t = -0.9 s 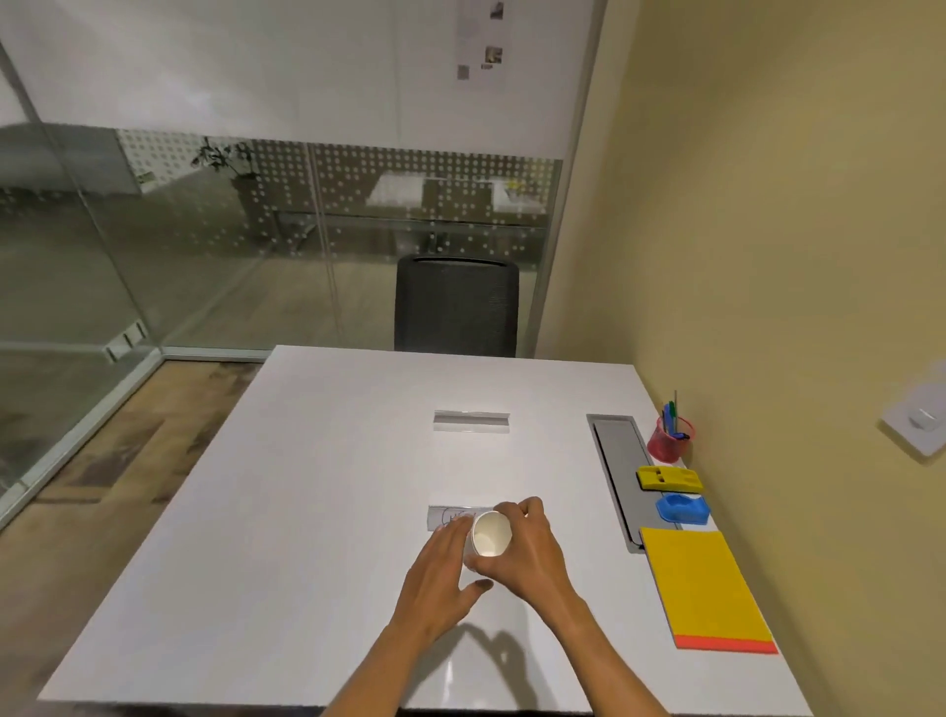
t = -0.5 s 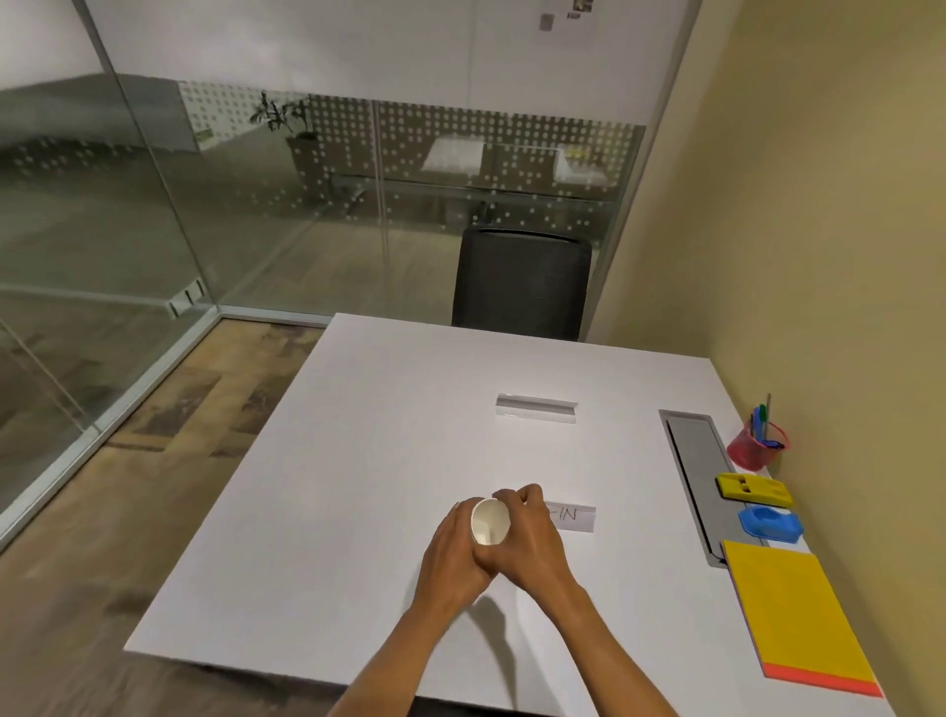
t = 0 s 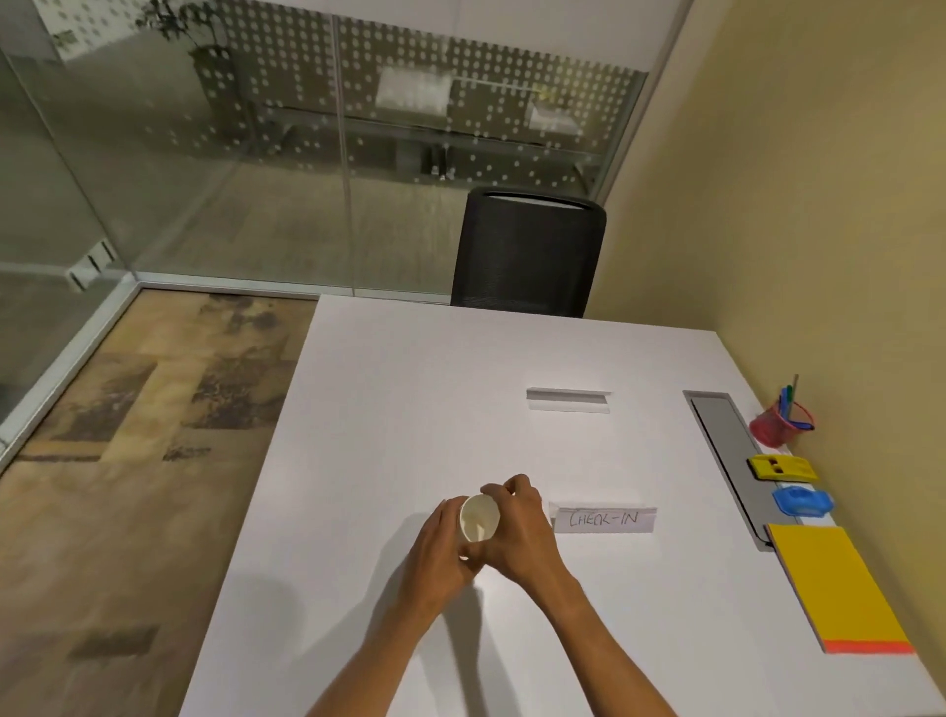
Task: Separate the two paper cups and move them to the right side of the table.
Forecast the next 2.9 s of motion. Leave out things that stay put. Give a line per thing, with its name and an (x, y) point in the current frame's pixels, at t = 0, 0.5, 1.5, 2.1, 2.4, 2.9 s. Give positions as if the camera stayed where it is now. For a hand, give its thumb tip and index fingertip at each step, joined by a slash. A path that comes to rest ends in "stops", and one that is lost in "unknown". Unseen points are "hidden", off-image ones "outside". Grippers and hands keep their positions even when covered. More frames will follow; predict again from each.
white paper cup: (479, 519) (538, 467) (569, 504) (645, 422) (664, 400) (651, 385)
white paper cup: hidden (449, 514) (467, 508) stops
left hand: (478, 556)/(472, 508) (466, 538)/(444, 496) (482, 539)/(461, 490) (469, 551)/(430, 497) (466, 558)/(432, 502) (466, 521)/(429, 499)
right hand: (461, 550)/(482, 496) (514, 482)/(547, 445) (549, 515)/(575, 488) (627, 431)/(658, 410) (646, 407)/(675, 403) (633, 392)/(661, 392)

